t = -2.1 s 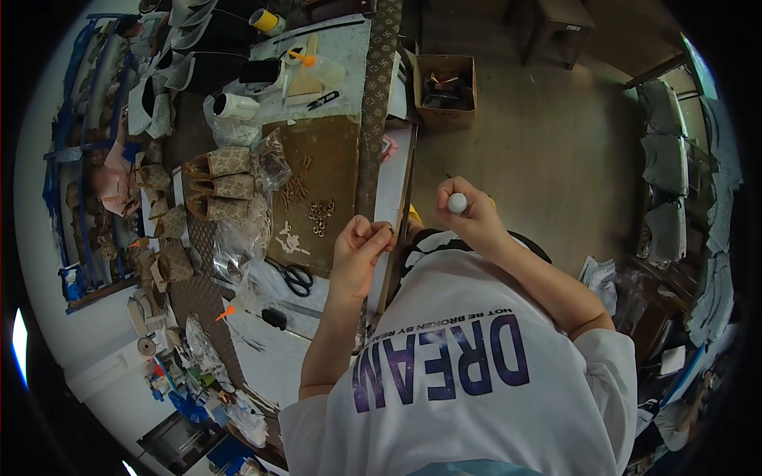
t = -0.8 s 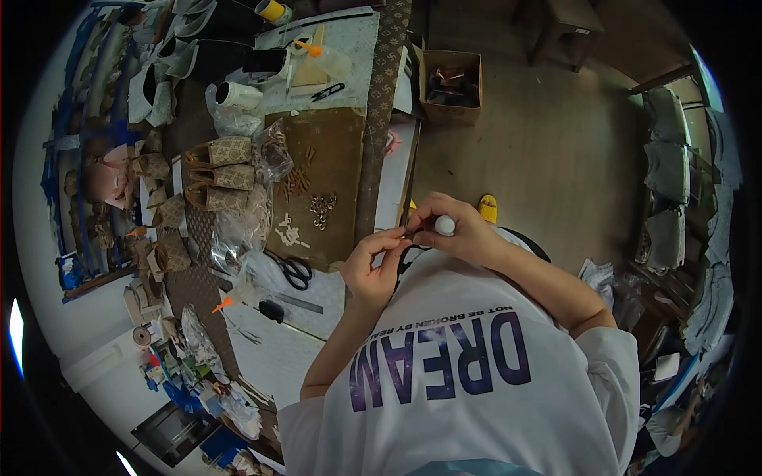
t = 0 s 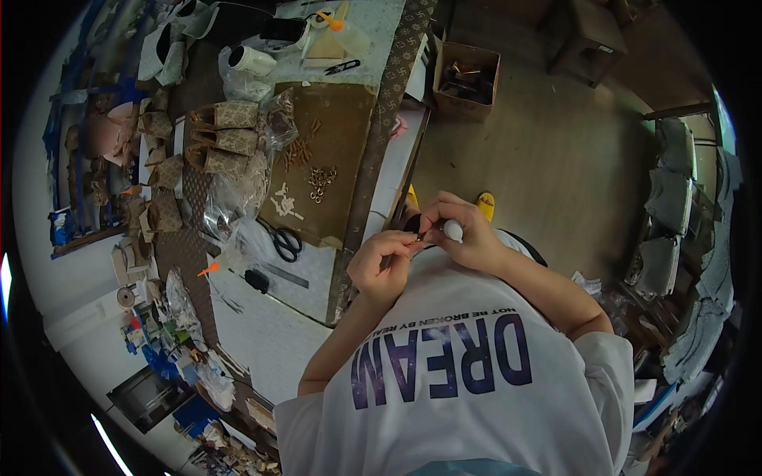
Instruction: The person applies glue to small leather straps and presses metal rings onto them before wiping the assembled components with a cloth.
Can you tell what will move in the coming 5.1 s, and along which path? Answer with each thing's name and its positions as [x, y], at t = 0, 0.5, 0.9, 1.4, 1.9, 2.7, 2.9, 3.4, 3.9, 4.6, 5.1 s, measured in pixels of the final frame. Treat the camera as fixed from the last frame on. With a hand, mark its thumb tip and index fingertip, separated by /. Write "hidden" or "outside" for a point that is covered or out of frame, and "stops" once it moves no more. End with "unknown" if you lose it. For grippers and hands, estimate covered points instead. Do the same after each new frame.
small white glue bottle: [452, 231] [464, 243] [421, 234] [378, 189] [338, 179] [342, 185] [341, 179] [353, 183] [361, 185] [351, 172] [346, 179]
small brown leather strap: [419, 237] [434, 250] [391, 245] [342, 194] hidden hidden hidden hidden [333, 191] [323, 179] [310, 190]
left hand: [410, 240]/[402, 245] [424, 254]/[419, 261] [381, 251]/[374, 259] [309, 219]/[306, 217] [285, 190]/[282, 191] [275, 166]/[274, 168] [280, 185]/[278, 180] [309, 192]/[310, 185] [282, 190]/[280, 192] [283, 183]/[286, 181] [293, 200]/[301, 192]
right hand: [433, 235]/[428, 230] [444, 247]/[442, 243] [398, 241]/[396, 237] [353, 199]/[352, 198] [319, 180]/[326, 187] [321, 183]/[323, 186] [318, 179]/[318, 176] [331, 188]/[335, 187] [337, 192]/[337, 186] [325, 176]/[328, 174] [322, 188]/[324, 184]

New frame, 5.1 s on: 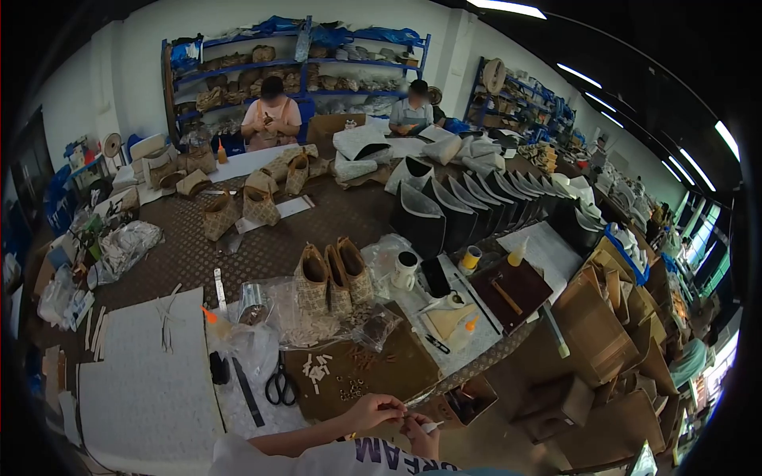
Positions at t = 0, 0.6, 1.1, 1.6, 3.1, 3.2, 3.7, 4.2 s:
small white glue bottle: [430, 427] [429, 422] [427, 423] [430, 422] [435, 413] [432, 412] [426, 419] [424, 420]
left hand: [399, 412]/[403, 411] [396, 413]/[407, 411] [395, 416]/[400, 412] [399, 415]/[404, 411] [395, 402]/[398, 396] [394, 401]/[397, 395] [394, 404]/[398, 398] [396, 407]/[398, 403]
right hand: [410, 419]/[410, 416] [409, 417]/[408, 414] [402, 420]/[405, 416] [405, 419]/[407, 416] [431, 415]/[426, 410] [427, 416]/[423, 410] [420, 425]/[427, 413] [419, 425]/[428, 414]

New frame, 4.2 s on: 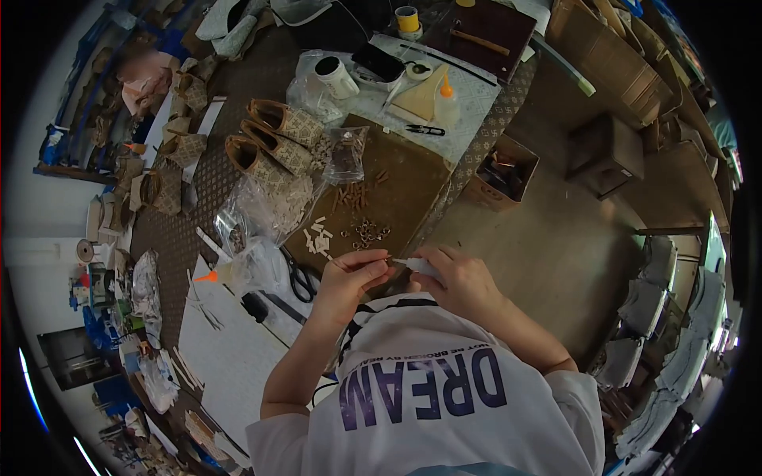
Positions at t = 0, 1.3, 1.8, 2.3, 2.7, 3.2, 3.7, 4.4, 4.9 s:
small white glue bottle: [420, 267] [456, 246] [466, 246] [450, 260] [449, 250] [449, 270] [449, 283] [452, 276] [451, 276]
small brown leather strap: [389, 258] [396, 260] [397, 260] [399, 261] [400, 262] [402, 263] [412, 279] [412, 272] [406, 268]
left hand: [379, 264]/[382, 253] [386, 263]/[388, 253] [391, 262]/[372, 258] [403, 267]/[382, 273] [399, 268]/[381, 277] [394, 272]/[390, 264] [405, 284]/[405, 273] [400, 280]/[401, 274] [396, 276]/[396, 268]
right hand: [417, 277]/[422, 257] [445, 254]/[446, 240] [448, 249]/[453, 243] [422, 261]/[421, 252] [420, 250]/[417, 247] [415, 271]/[414, 251] [417, 280]/[418, 277] [420, 274]/[420, 265] [417, 271]/[418, 257]

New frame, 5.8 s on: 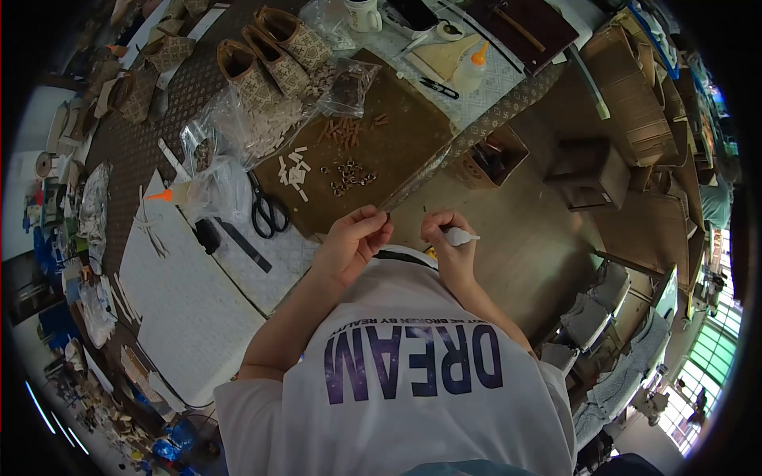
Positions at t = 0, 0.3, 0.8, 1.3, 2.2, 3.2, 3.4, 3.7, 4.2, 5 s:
small white glue bottle: [458, 237] [454, 237] [460, 233] [477, 236] [451, 209] [460, 219] [462, 222] [455, 213] [425, 152] [424, 66]
small brown leather strap: [425, 212] [424, 211] hidden hidden [413, 194] [419, 201] [424, 202] [417, 194] [403, 141] hidden
white wrapping cloth: hidden hidden hidden hidden hidden hidden hidden hidden [214, 182] [173, 200]
left hand: [378, 216]/[376, 212] [380, 220]/[364, 225] [345, 201]/[332, 213] [328, 170]/[323, 165] [401, 207]/[406, 196] [255, 187]/[256, 181] [212, 197]/[212, 192] [228, 175]/[222, 181] [220, 188]/[208, 182] [182, 189]/[166, 197]
right hand: [424, 227]/[427, 225] [418, 227]/[422, 228] [432, 218]/[428, 230] [456, 216]/[449, 227] [421, 195]/[422, 189] [427, 205]/[427, 199] [430, 206]/[428, 200] [422, 201]/[423, 195] [405, 145]/[406, 141] [412, 68]/[419, 61]

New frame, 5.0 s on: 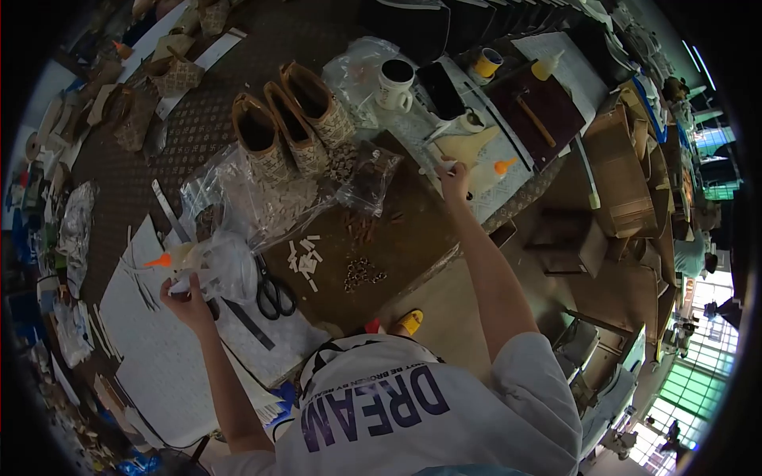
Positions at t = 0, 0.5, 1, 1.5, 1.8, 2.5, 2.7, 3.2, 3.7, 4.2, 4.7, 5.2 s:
white wrapping cloth: [181, 284] [177, 299] [261, 294] [271, 290] [308, 262] [328, 255] [320, 256] [308, 253] [325, 254] [339, 256] [343, 257] [346, 249]
left hand: [192, 276]/[172, 278] [182, 287]/[159, 293] [266, 291]/[234, 285] [279, 289]/[251, 281] [313, 267]/[288, 251] [325, 253]/[324, 245] [310, 251]/[310, 240] [288, 235]/[297, 223] [295, 247]/[293, 238] [333, 261]/[329, 244] [331, 270]/[322, 234] [320, 266]/[316, 239]
right hand: [436, 167]/[443, 159] [440, 202]/[447, 192] [350, 292]/[347, 271] [359, 259]/[352, 245] [338, 267]/[332, 254] [349, 268]/[350, 256] [340, 273]/[343, 261] [335, 297]/[329, 277] [358, 267]/[362, 243] [369, 259]/[378, 233] [361, 252]/[360, 242] [382, 241]/[379, 234]

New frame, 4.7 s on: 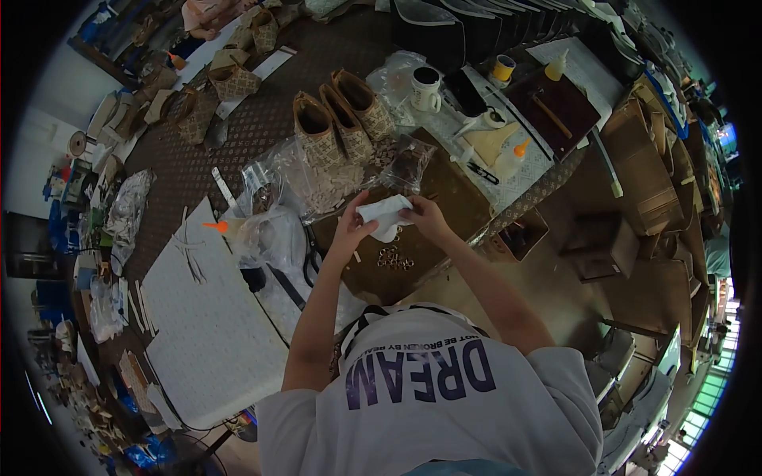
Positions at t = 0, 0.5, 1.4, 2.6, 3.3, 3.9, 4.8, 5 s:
white wrapping cloth: [385, 215] [387, 209] [401, 196] [410, 197] [402, 209] [404, 205] [434, 224] [433, 243]
left hand: [374, 221]/[367, 195] [365, 222]/[363, 201] [384, 218]/[382, 211] [346, 213]/[357, 213] [370, 218]/[362, 200] [368, 231]/[361, 223] [421, 247]/[420, 231] [436, 262]/[438, 245]
right hand: [400, 213]/[399, 205] [418, 203]/[415, 197] [414, 198]/[413, 193] [436, 185]/[426, 181] [419, 202]/[415, 192] [414, 204]/[410, 196] [436, 206]/[436, 212] [424, 251]/[429, 230]

